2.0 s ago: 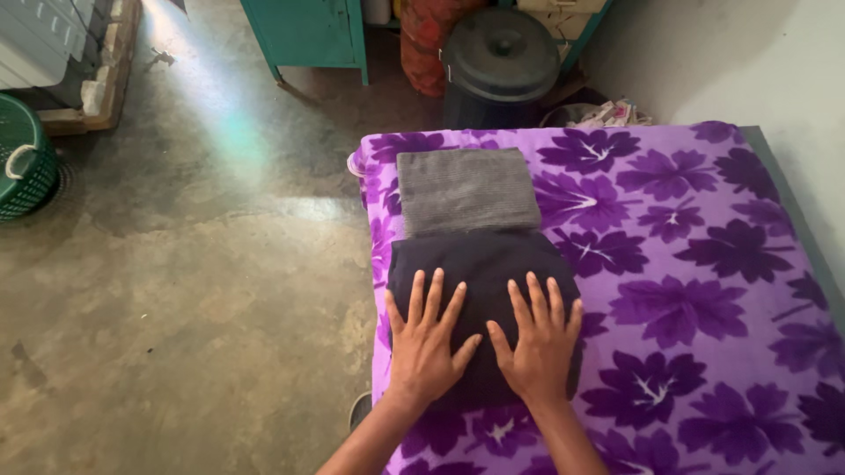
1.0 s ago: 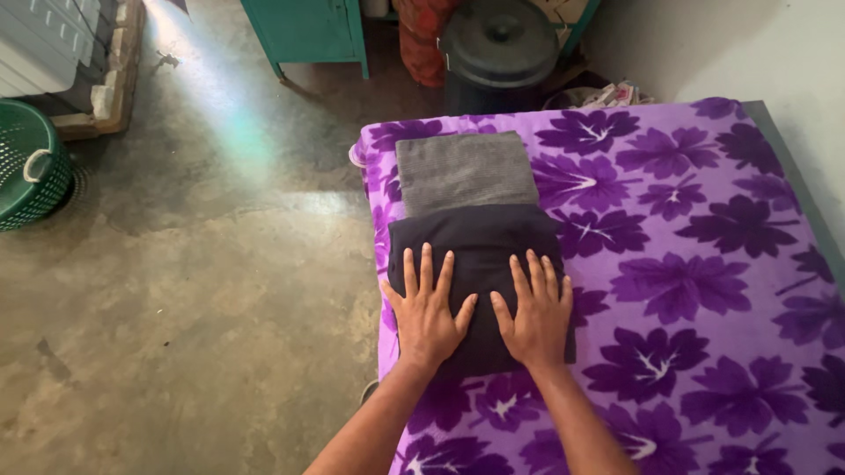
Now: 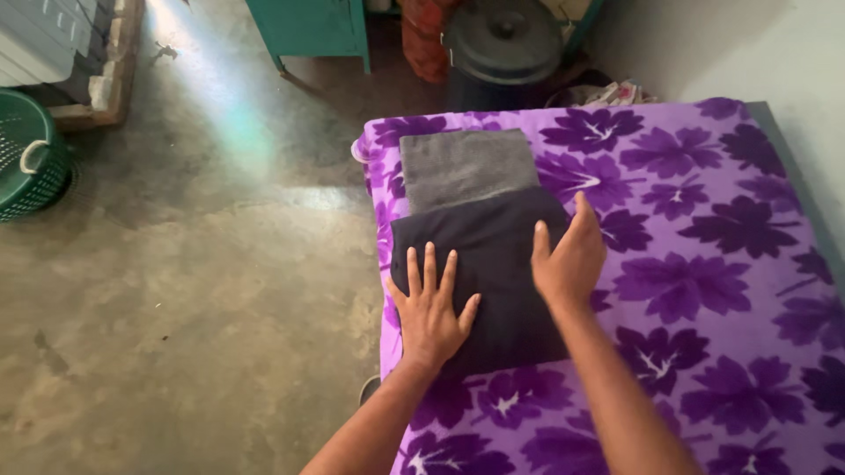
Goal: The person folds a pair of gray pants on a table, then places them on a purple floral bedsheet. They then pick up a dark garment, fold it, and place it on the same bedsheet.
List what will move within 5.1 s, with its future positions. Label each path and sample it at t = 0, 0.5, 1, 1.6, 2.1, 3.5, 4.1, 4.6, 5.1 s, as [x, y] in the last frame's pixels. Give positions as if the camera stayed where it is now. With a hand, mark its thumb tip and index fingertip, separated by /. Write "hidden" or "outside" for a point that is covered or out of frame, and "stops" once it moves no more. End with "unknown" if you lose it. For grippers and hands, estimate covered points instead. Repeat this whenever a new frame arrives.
dark navy folded garment: [486, 281] [485, 284] [492, 280] [492, 283] [495, 277] [525, 307] stops
left hand: [478, 297]/[451, 252] [481, 300]/[457, 252] [489, 305]/[475, 256] [488, 301]/[467, 260] [438, 268]/[412, 254] [507, 345]/[499, 292] [532, 371]/[534, 316] [549, 401]/[554, 344] [566, 426]/[574, 362]
right hand: [542, 225]/[581, 199] [507, 302]/[532, 268] [533, 229]/[526, 181] [528, 205]/[524, 201] [549, 241]/[585, 224] [509, 342]/[537, 304] [543, 369]/[559, 329] [562, 406]/[575, 360] [579, 432]/[600, 380]

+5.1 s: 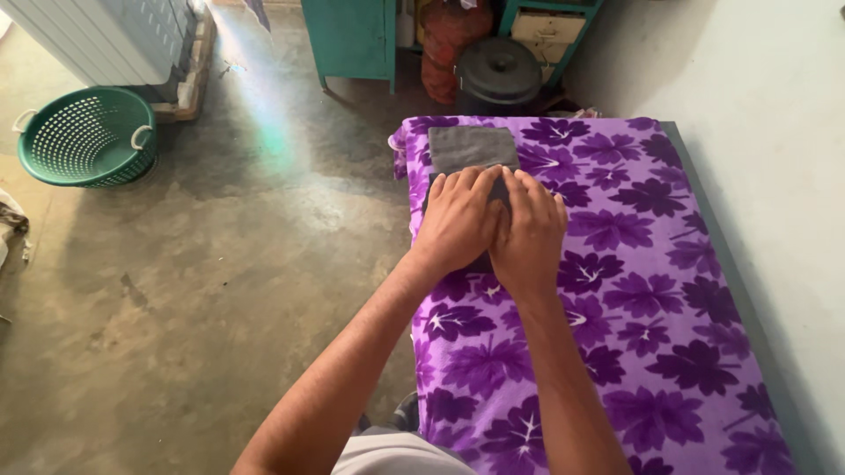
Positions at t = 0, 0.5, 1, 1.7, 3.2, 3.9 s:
left hand: [496, 205]/[497, 165] [486, 203]/[485, 164] [452, 204]/[450, 163] [373, 193]/[369, 155] outside outside
right hand: [503, 205]/[512, 173] [495, 205]/[500, 170] [461, 206]/[464, 167] [381, 197]/[374, 152] outside outside

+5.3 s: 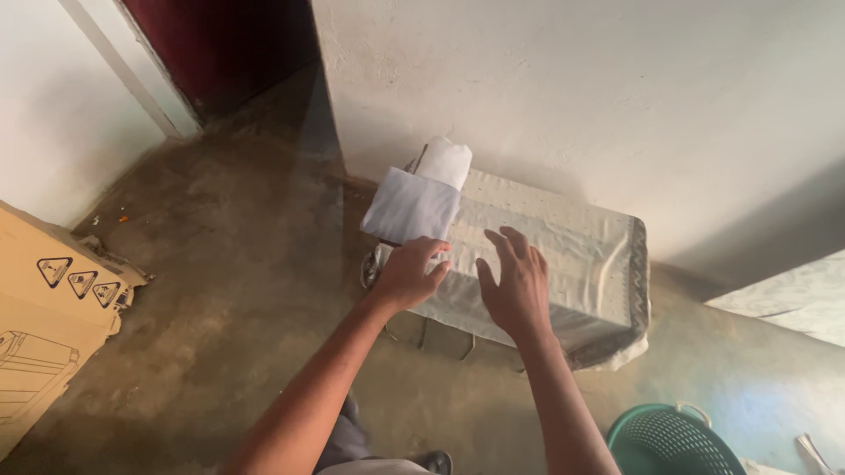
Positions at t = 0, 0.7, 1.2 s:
left hand: [447, 266]/[446, 247] [406, 214]/[407, 204] [413, 219]/[405, 201]
right hand: [481, 264]/[490, 232] [422, 192]/[428, 170] [419, 205]/[427, 184]

